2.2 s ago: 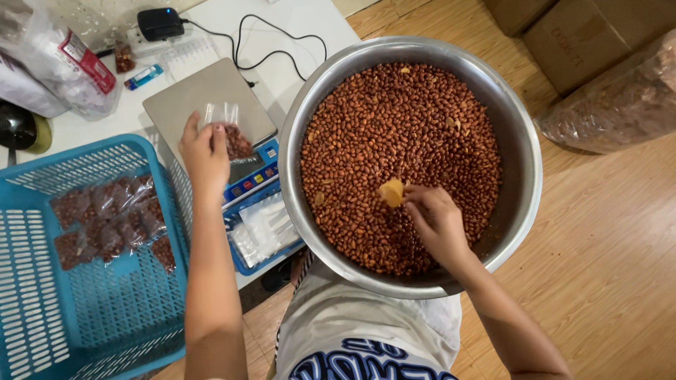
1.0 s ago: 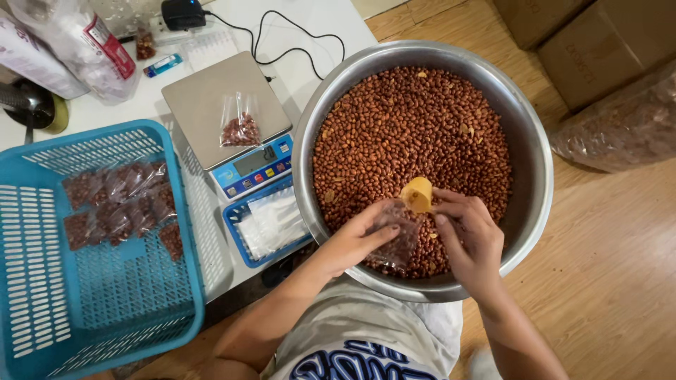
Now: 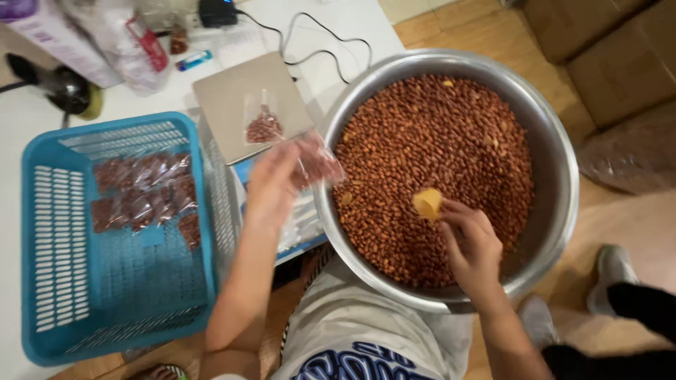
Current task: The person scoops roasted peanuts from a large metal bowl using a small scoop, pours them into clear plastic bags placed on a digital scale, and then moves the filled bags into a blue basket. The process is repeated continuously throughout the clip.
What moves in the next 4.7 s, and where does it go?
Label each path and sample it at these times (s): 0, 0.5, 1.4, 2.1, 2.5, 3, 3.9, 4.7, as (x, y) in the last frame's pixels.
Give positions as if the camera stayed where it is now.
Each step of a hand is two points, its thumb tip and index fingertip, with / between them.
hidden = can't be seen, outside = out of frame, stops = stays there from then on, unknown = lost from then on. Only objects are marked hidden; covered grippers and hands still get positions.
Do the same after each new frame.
small yellow scoop: (428, 204) (407, 202) (395, 219) (416, 198) (407, 205) (517, 220) (445, 194) (479, 194)
clear bag of peanuts: (263, 122) (263, 122) (263, 122) (248, 128) (133, 215) (179, 236) stops
clear bag of peanuts: (315, 164) (403, 252) (400, 267) (233, 113) (114, 216) (163, 244) stops
clear bag of peanuts: hidden hidden hidden hidden hidden (300, 217) (415, 216) (260, 121)
left hand: (288, 147)/(303, 148) (402, 248)/(416, 221) (420, 240)/(427, 246) (239, 110)/(230, 93) (152, 214)/(128, 212) (299, 225)/(301, 218) (409, 225)/(409, 205) (246, 104)/(246, 100)
right hand: (444, 220)/(440, 216) (428, 213)/(421, 209) (417, 226)/(409, 227) (434, 212)/(430, 208) (425, 220)/(422, 214) (529, 236)/(533, 239) (467, 217)/(462, 213) (485, 211)/(486, 207)

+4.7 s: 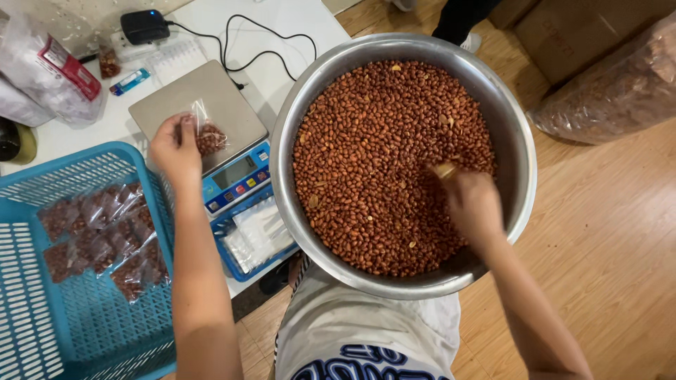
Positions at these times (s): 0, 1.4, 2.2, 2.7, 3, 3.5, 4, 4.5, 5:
small yellow scoop: (444, 172) (384, 185) (399, 197) (415, 176) (382, 198) (435, 157) (398, 205) (405, 180) (408, 174)
clear bag of peanuts: (206, 134) (203, 137) (158, 117) (346, 248) (239, 251) (107, 251) (85, 293) stops
clear bag of peanuts: hidden (371, 210) (212, 140) stops
clear bag of peanuts: hidden hidden hidden hidden hidden hidden (269, 231) (363, 200) (368, 208)
left hand: (188, 118)/(187, 114) (375, 212)/(370, 185) (158, 113)/(139, 105) (345, 230)/(356, 206) (268, 235)/(280, 233) (126, 253)/(116, 231) (279, 236)/(279, 229) (359, 209)/(355, 191) (358, 199)/(359, 186)
right hand: (451, 188)/(452, 184) (405, 207)/(399, 201) (418, 215)/(413, 211) (427, 211)/(426, 202) (404, 223)/(400, 216) (456, 172)/(452, 164) (414, 211)/(409, 211) (431, 194)/(423, 190) (433, 194)/(425, 190)

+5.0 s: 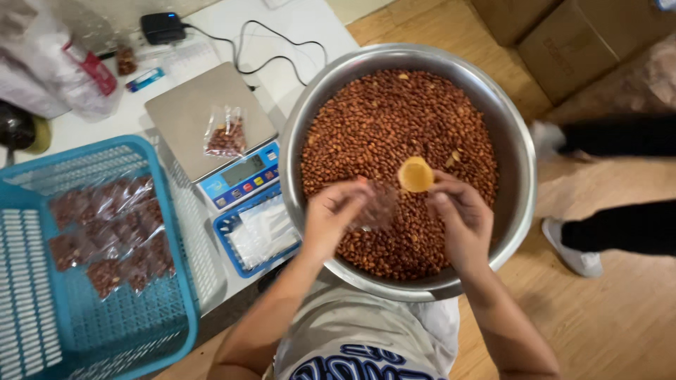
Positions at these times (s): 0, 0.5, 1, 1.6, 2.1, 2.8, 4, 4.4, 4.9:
small yellow scoop: (415, 174) (427, 205) (421, 208) (418, 225) (401, 197) (428, 189) (419, 216) (430, 213) (446, 205)
clear bag of peanuts: (225, 134) (225, 134) (67, 254) hidden hidden hidden hidden hidden hidden
clear bag of peanuts: (375, 207) (205, 122) (229, 148) (229, 148) (229, 148) (229, 148) (88, 241) (70, 287) (70, 287)
clear bag of peanuts: hidden hidden hidden (283, 223) (328, 197) (322, 179) (248, 185) (245, 179) (218, 138)
left hand: (365, 197)/(367, 184) (208, 119)/(197, 101) (82, 258)/(83, 265) (288, 234)/(291, 231) (332, 200)/(327, 190) (300, 172)/(306, 161) (106, 239)/(78, 214) (230, 182)/(214, 152) (197, 126)/(178, 103)
right hand: (439, 194)/(431, 190) (451, 221)/(446, 217) (444, 222)/(439, 218) (425, 229)/(428, 223) (423, 208)/(417, 204) (432, 200)/(443, 218) (440, 229)/(435, 225) (444, 230)/(441, 223) (462, 223)/(461, 213)

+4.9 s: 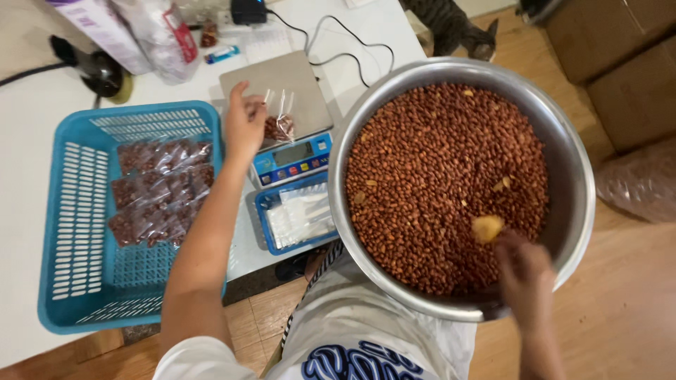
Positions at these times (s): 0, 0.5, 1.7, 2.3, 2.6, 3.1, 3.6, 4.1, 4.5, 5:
small yellow scoop: (487, 228) (439, 222) (444, 215) (442, 213) (470, 189) (458, 215) (449, 208) (424, 205) (410, 219) (421, 212)
clear bag of peanuts: (277, 121) (278, 121) (278, 121) (274, 119) (389, 244) (283, 123) stops
clear bag of peanuts: hidden (319, 216) (314, 142) (290, 129) (290, 129) (290, 129) (316, 132) (415, 253) (413, 265) (179, 220)
left hand: (261, 106)/(249, 83) (321, 230)/(326, 228) (312, 129)/(314, 135) (266, 115)/(259, 107) (394, 234)/(406, 212) (281, 117)/(283, 109) (302, 119)/(301, 115) (416, 241)/(422, 227) (420, 232)/(424, 238) (180, 221)/(185, 208)
right hand: (501, 249)/(501, 239) (459, 230)/(453, 227) (457, 227)/(455, 223) (464, 228)/(458, 221) (483, 226)/(476, 214) (472, 235)/(468, 229) (463, 225)/(460, 218) (445, 215)/(437, 212) (431, 228)/(425, 224) (447, 224)/(440, 222)

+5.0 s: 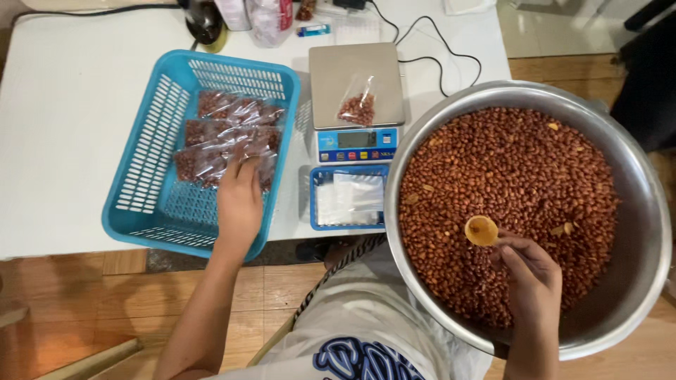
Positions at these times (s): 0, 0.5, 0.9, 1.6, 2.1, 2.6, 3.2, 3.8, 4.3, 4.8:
small yellow scoop: (481, 230) (577, 231) (481, 246) (545, 219) (532, 221) (529, 255) (514, 261) (498, 278) (511, 224) (529, 222)
clear bag of peanuts: (358, 104) (358, 104) (358, 104) (358, 104) (358, 104) (358, 104) (236, 195) (246, 211) stops
clear bag of peanuts: (254, 169) (257, 208) stops
clear bag of peanuts: hidden hidden (357, 201) (479, 231) (483, 238) (356, 97) (353, 112) stops
clear bag of peanuts: hidden hidden hidden hidden hidden hidden hidden (375, 199) (486, 208) (509, 232)
left hand: (253, 170)/(260, 159) (335, 191)/(338, 188) (362, 214)/(366, 204) (472, 226)/(479, 212) (483, 228)/(491, 206) (349, 89)/(354, 88) (239, 202)/(243, 200) (368, 221)/(370, 217) (455, 217)/(455, 202) (476, 220)/(482, 205)
right hand: (506, 250)/(499, 246) (581, 247)/(581, 251) (499, 258)/(493, 253) (568, 245)/(561, 238) (552, 250)/(545, 242) (547, 284)/(547, 276) (535, 286)/(533, 278) (514, 282)/(511, 277) (530, 248)/(523, 240) (544, 252)/(538, 244)

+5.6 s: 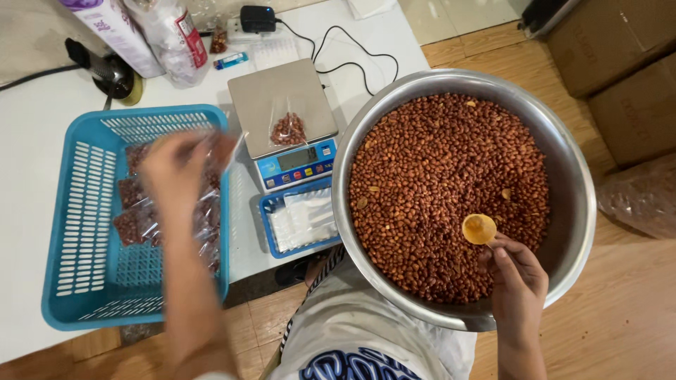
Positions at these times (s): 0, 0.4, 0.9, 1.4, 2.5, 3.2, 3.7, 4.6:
small yellow scoop: (478, 229) (463, 230) (445, 235) (439, 222) (449, 233) (447, 238) (526, 223) (462, 203)
clear bag of peanuts: (217, 151) (174, 246) (174, 264) stops
clear bag of peanuts: (287, 126) (287, 126) (287, 126) (287, 126) (287, 126) (106, 211) (150, 265) (150, 265)
clear bag of peanuts: hidden hidden (320, 220) (382, 190) (300, 128) (280, 132) stops
clear bag of peanuts: hidden hidden hidden hidden hidden hidden (315, 218) (423, 221)
left hand: (208, 141)/(204, 134) (186, 249)/(172, 249) (324, 232)/(332, 225) (368, 175)/(375, 183) (285, 121)/(292, 119) (119, 208)/(121, 208) (317, 218)/(320, 216) (427, 231)/(428, 207)
right hand: (500, 250)/(495, 244) (483, 250)/(477, 241) (464, 240)/(460, 237) (463, 234)/(454, 230) (466, 241)/(463, 238) (467, 251)/(462, 250) (532, 242)/(534, 245) (483, 228)/(479, 220)

